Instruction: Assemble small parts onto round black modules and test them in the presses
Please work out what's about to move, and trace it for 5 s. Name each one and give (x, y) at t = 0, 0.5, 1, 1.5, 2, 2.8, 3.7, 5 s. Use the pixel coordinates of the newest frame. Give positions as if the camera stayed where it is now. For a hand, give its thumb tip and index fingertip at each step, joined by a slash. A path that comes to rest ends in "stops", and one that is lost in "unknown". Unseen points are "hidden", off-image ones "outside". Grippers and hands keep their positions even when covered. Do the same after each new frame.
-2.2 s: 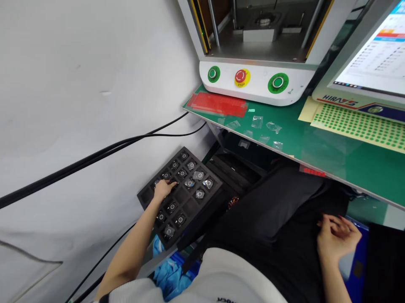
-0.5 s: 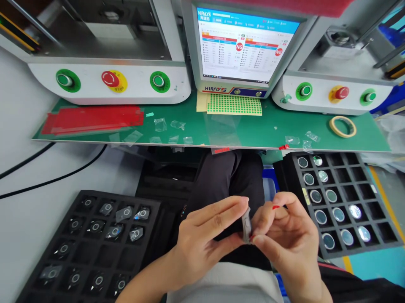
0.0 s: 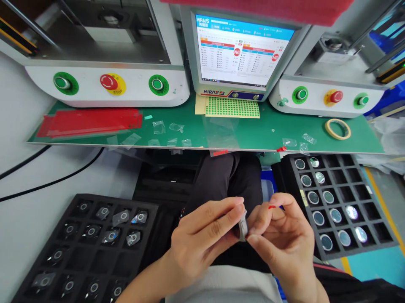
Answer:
round black watch module: (242, 225) (222, 198) (220, 212) (223, 214) (239, 225) (239, 243) (241, 244) (250, 135)
small red tape piece: (272, 207) (283, 186) (276, 201) (242, 197) (246, 204) (263, 227) (263, 235) hidden
left hand: (232, 232)/(245, 209) (221, 217)/(229, 183) (219, 209)/(229, 217) (223, 214)/(234, 215) (240, 232)/(252, 218) (235, 217)/(250, 236) (237, 221)/(256, 231) (96, 229)/(86, 231)
right hand: (247, 231)/(270, 207) (263, 213)/(279, 187) (262, 211)/(274, 201) (238, 218)/(243, 200) (243, 225)/(246, 208) (231, 267)/(269, 228) (232, 272)/(265, 234) (247, 155)/(249, 156)

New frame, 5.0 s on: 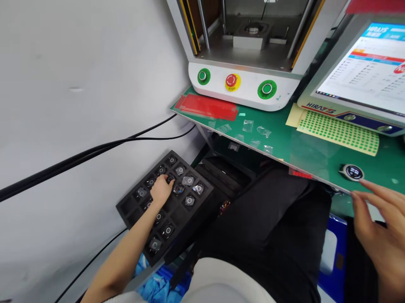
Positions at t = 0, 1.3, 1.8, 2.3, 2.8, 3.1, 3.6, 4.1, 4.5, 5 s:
round black watch module: (169, 178) (304, 250) (310, 272) (310, 290) (319, 300) outside (323, 300) (322, 277) (326, 279) (322, 273)
small red tape piece: hidden (334, 229) (320, 229) hidden hidden hidden hidden hidden hidden hidden
left hand: (173, 179)/(168, 176) (301, 256)/(297, 257) outside/(338, 260) outside/(330, 274) outside/(336, 281) outside/(336, 283) outside/(339, 278) outside/(340, 257) outside/(341, 257) (325, 300)/(344, 259)
right hand: (347, 194)/(352, 198) (303, 248)/(335, 232) (329, 279)/(311, 227) (323, 256)/(330, 258) (325, 262)/(344, 269) (334, 263)/(374, 276) (335, 265)/(350, 274) (324, 293)/(333, 302) (319, 294)/(335, 300) (324, 291)/(336, 300)

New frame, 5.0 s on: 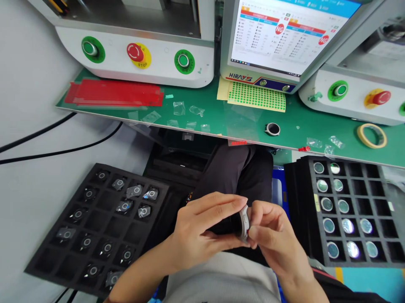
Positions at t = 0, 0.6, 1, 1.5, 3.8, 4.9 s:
round black watch module: (244, 223) (232, 201) (232, 207) (245, 216) (248, 236) (291, 176)
small red tape piece: hidden (229, 191) (234, 199) hidden hidden hidden
left hand: (251, 242)/(252, 204) (227, 197)/(245, 196) (239, 204)/(243, 211) (247, 223)/(257, 214) (247, 212)/(257, 245) (253, 147)/(262, 171)
right hand: (243, 238)/(256, 238) (294, 201)/(290, 194) (263, 207)/(270, 197) (246, 216)/(234, 199) (253, 259)/(276, 251) (277, 198)/(310, 191)

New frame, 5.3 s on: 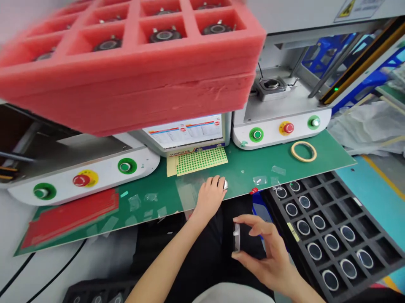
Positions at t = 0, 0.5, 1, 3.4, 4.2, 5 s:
round black watch module: (223, 184) (214, 206) (175, 266) (198, 172) (198, 172) (73, 125)
round black watch module: (237, 237) (246, 228) outside (217, 169) stops
round black watch module: (71, 130) (71, 130) (71, 130) (25, 116) hidden (173, 183)
round black watch module: (271, 84) (271, 84) hidden (286, 70) hidden (243, 166)
left hand: (225, 190)/(229, 180) (216, 202)/(222, 200) (181, 276)/(175, 270) (41, 132)/(44, 127) (189, 180)/(189, 170) (76, 127)/(70, 122)
right hand: (239, 252)/(251, 239) (246, 241)/(255, 226) outside (286, 79)/(284, 71) (229, 175)/(228, 165) (218, 173)/(213, 168)

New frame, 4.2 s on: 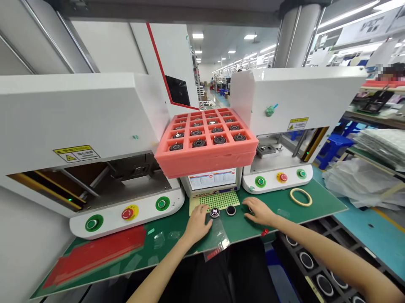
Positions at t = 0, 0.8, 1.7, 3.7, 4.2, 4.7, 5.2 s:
round black watch module: (215, 213) (139, 172) hidden hidden hidden hidden hidden
round black watch module: (231, 210) (231, 210) (246, 186) (266, 149) (266, 149) hidden hidden
round black watch module: hidden (193, 223) (193, 223) (193, 221) (195, 221) (221, 256) (231, 270)
left hand: (208, 219)/(209, 209) (144, 173)/(140, 170) unknown
right hand: (242, 215)/(240, 205) (233, 214)/(228, 209) (248, 190)/(245, 186) unknown

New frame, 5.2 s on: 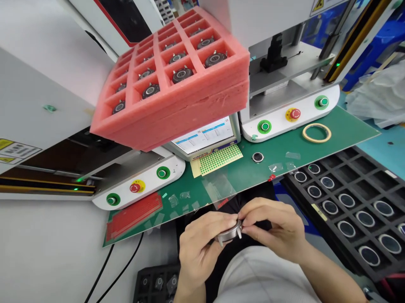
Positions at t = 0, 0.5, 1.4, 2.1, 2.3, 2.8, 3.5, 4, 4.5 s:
round black watch module: (230, 233) (231, 235) (205, 205) (215, 210) (215, 210) (220, 208) (108, 55) (126, 23) hidden
left hand: (229, 236)/(235, 224) (231, 240)/(237, 225) (205, 208)/(205, 201) (214, 214)/(218, 203) (217, 211)/(218, 203) (222, 205)/(224, 204) (100, 45)/(100, 43) (122, 2)/(122, 12) outside
right hand: (242, 229)/(243, 231) (247, 230)/(245, 230) (234, 250)/(232, 252) (221, 293)/(220, 243) (251, 219)/(247, 204) (289, 168)/(293, 163) (268, 168)/(264, 163) unknown

